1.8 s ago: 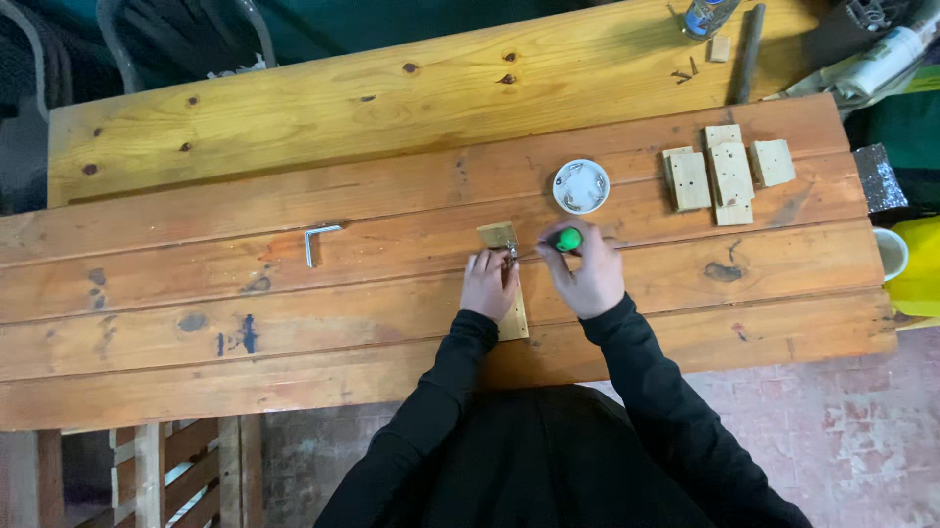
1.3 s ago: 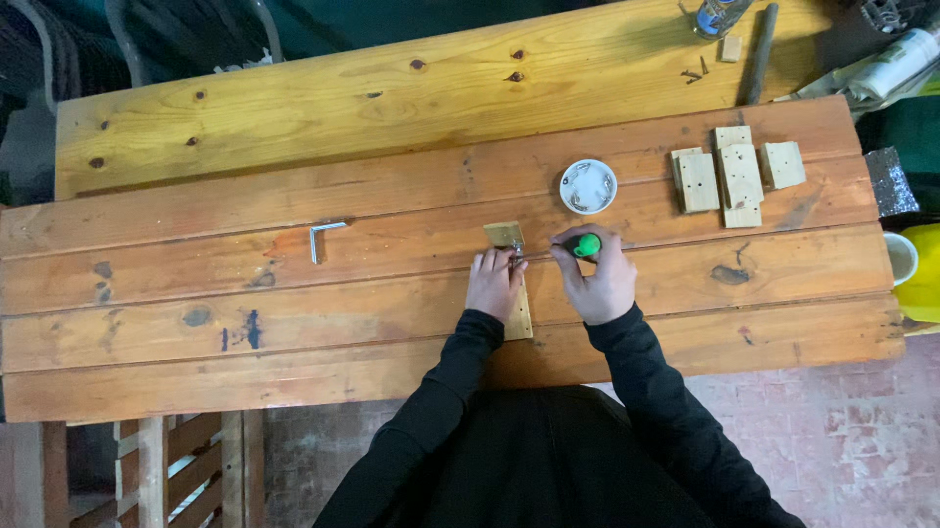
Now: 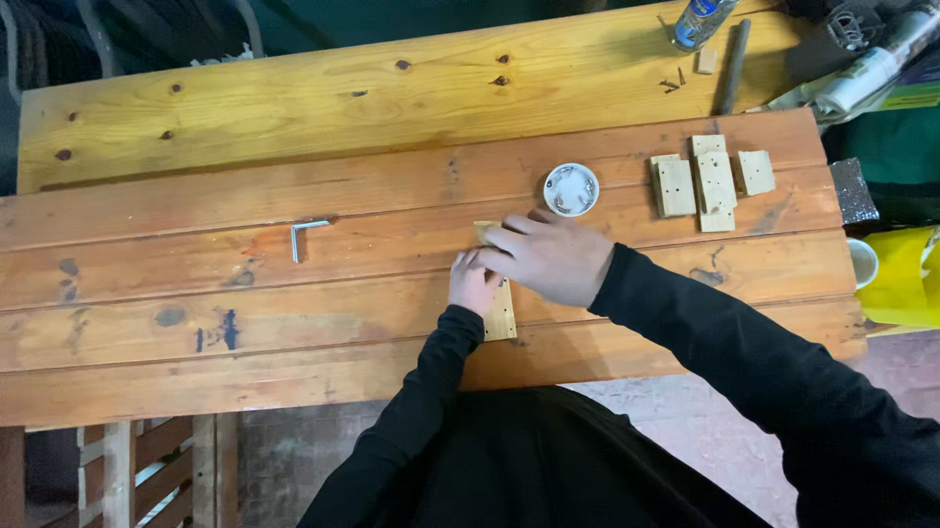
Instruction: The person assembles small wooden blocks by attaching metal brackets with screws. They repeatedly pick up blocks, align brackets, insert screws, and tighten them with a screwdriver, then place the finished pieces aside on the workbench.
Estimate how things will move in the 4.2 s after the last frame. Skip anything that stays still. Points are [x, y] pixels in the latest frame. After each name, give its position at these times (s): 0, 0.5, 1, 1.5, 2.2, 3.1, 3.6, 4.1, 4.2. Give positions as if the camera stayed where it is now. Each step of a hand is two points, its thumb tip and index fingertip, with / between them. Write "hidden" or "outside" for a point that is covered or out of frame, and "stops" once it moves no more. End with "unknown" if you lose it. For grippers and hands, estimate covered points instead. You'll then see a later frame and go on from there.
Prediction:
screwdriver with green and black handle: hidden hidden hidden hidden [643, 274] [692, 301] stops
long wooden block with holes: [499, 309] [499, 308] [500, 306] [499, 306] [500, 305] [506, 303] [503, 302] [495, 283] [487, 280]
short wooden block: [486, 230] [487, 233] [488, 232] [490, 234] [491, 233] [497, 231] [486, 233] [412, 247] [401, 249]
metal L-bracket: hidden hidden hidden hidden [503, 251] [509, 254] [502, 254] [453, 263] [442, 260]
left hand: [503, 268]/[497, 257] [505, 270]/[496, 258] [509, 266]/[498, 262] [509, 265]/[503, 255] [507, 263]/[500, 258] [516, 268]/[481, 253] [506, 256]/[490, 227] [446, 256]/[429, 241] [436, 257]/[415, 242]
right hand: [507, 260]/[500, 260] [524, 265]/[505, 250] [527, 261]/[512, 245] [534, 258]/[521, 247] [618, 290]/[634, 283] [568, 216]/[570, 215] [510, 243]/[514, 240] [480, 324]/[509, 282] [490, 327]/[507, 284]

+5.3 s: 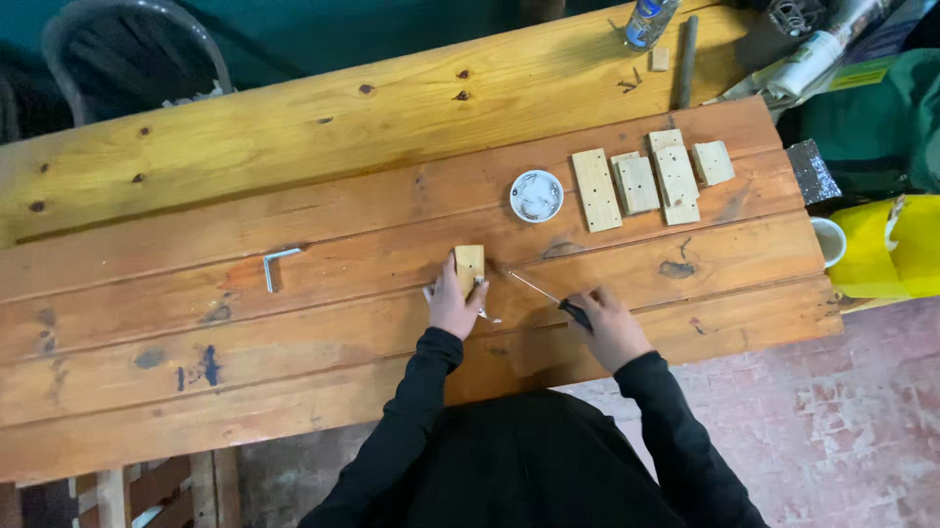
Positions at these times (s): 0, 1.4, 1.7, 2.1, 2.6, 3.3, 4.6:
screwdriver with green and black handle: [560, 304] [412, 288] hidden hidden hidden [542, 235] [452, 244]
short wooden block: [468, 268] [460, 268] [457, 271] [457, 273] [457, 275] [466, 292] [473, 275]
metal L-bracket: [482, 304] [479, 300] [478, 302] [480, 303] [478, 302] [472, 294] [466, 261]
left hand: [486, 283]/[453, 252] [472, 282]/[477, 252] [471, 281]/[469, 271] [472, 287]/[470, 283] [471, 283]/[470, 273] [473, 243]/[475, 229] [472, 271]/[456, 252]
right hand: [571, 321]/[569, 299] [476, 256]/[502, 239] [469, 265]/[478, 264] [469, 271]/[447, 263] [463, 279]/[451, 258] [579, 264]/[589, 244] [480, 238]/[492, 223]

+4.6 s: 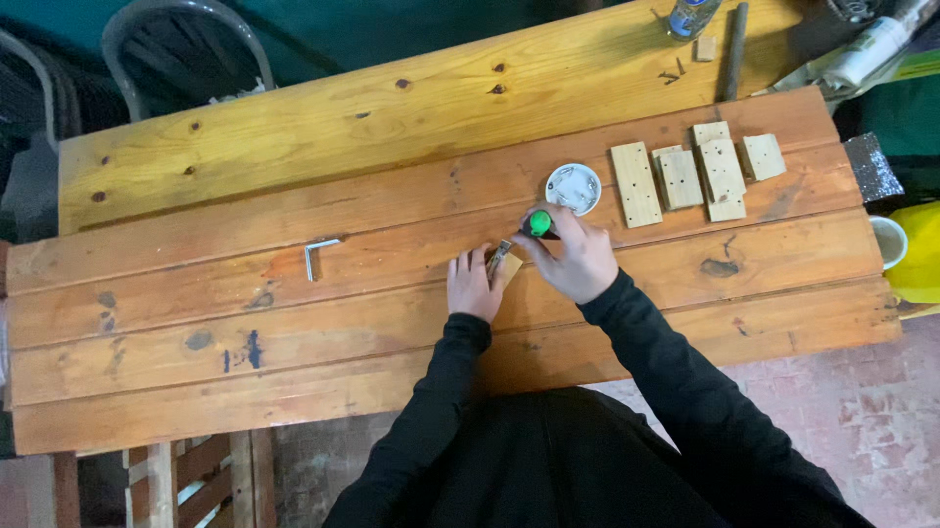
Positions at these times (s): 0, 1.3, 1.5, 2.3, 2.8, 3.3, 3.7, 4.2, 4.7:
left hand: [504, 265]/[488, 246] [501, 260]/[490, 249] [502, 259]/[489, 249] [504, 262]/[493, 253] [505, 274]/[498, 259] [502, 273]/[492, 270] [504, 274]/[490, 273] [504, 270]/[492, 273] [503, 272]/[496, 267]
right hand: [516, 232]/[530, 216] [523, 227]/[537, 212] [522, 226]/[538, 212] [517, 239]/[536, 224] [525, 238]/[546, 222] [504, 267]/[501, 267] [498, 273]/[479, 263] [513, 266]/[497, 260] [514, 263]/[499, 256]

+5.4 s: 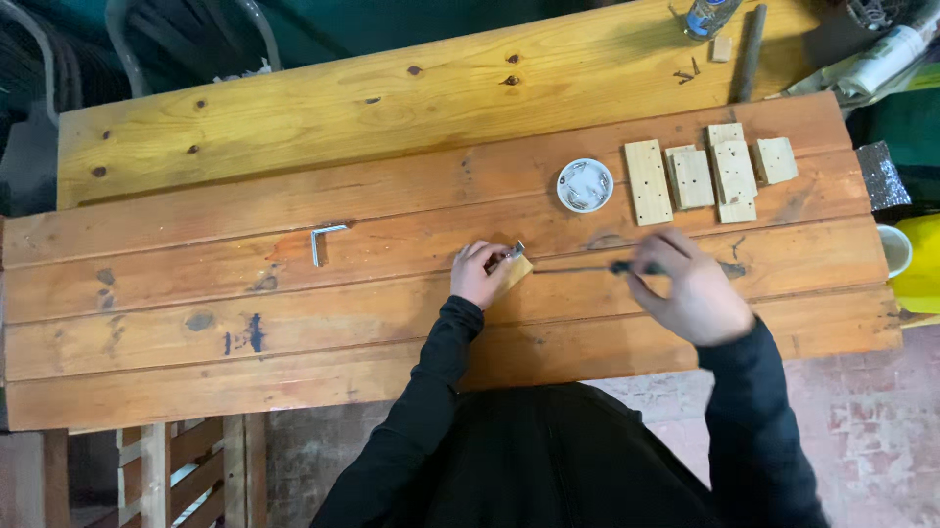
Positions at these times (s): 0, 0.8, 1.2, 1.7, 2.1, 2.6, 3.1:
screwdriver with green and black handle: [609, 268] [644, 296] stops
metal L-bracket: [511, 254] [517, 257] [521, 253] [499, 262] [380, 258] [315, 236] [309, 234]
small screw: hidden [544, 290] [576, 228] hidden hidden hidden hidden
left hand: [509, 262]/[509, 252] [540, 291]/[538, 264] [536, 289]/[529, 260] [496, 279]/[485, 267] [378, 279]/[373, 269] [326, 261]/[309, 263] [408, 289]/[401, 284]
right hand: [631, 278]/[636, 272] [559, 288]/[554, 274] [578, 235]/[583, 234] [506, 250]/[509, 244] [396, 256]/[395, 248] [341, 237]/[341, 226] [462, 294]/[480, 295]

